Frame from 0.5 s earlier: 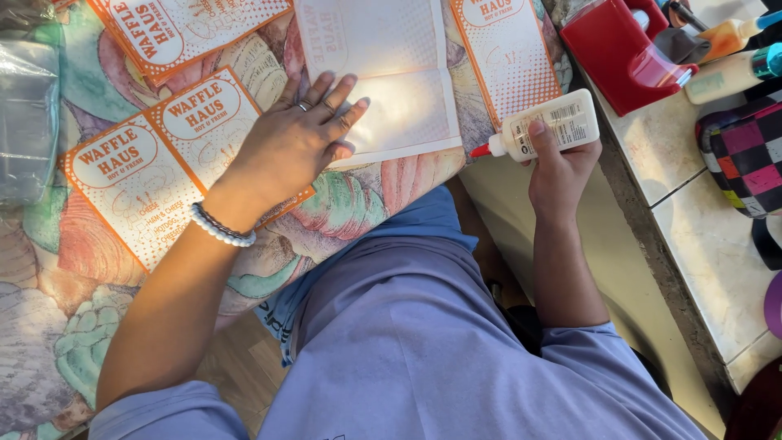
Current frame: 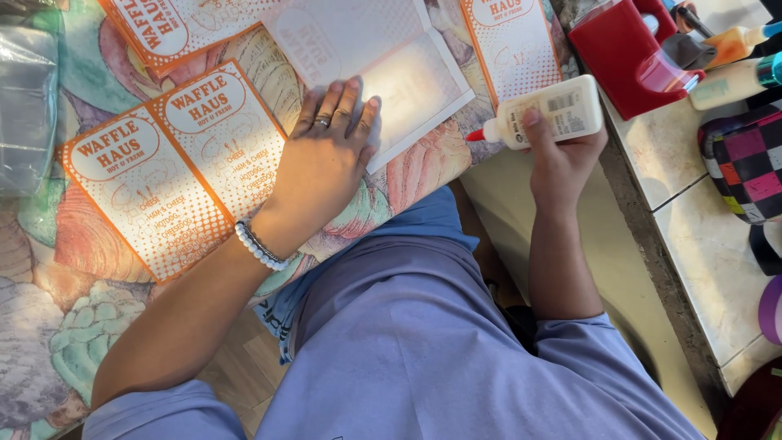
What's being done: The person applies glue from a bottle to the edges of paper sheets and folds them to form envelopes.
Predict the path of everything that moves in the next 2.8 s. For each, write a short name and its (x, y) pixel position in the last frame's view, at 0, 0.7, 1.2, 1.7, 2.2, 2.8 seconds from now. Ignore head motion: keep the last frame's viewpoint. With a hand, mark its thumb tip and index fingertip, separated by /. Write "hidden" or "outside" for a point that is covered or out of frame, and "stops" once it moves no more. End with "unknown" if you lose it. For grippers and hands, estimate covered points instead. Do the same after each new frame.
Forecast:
white glue bottle with red tip: (547, 114) (425, 147) (439, 139) (469, 125) (486, 118) (540, 84)
left hand: (374, 146)/(377, 100) (366, 158)/(385, 119) stops
right hand: (529, 109)/(542, 100) (406, 150)/(426, 129) (418, 139)/(438, 128) (447, 120)/(474, 111) (465, 112)/(491, 109) (519, 74)/(542, 73)

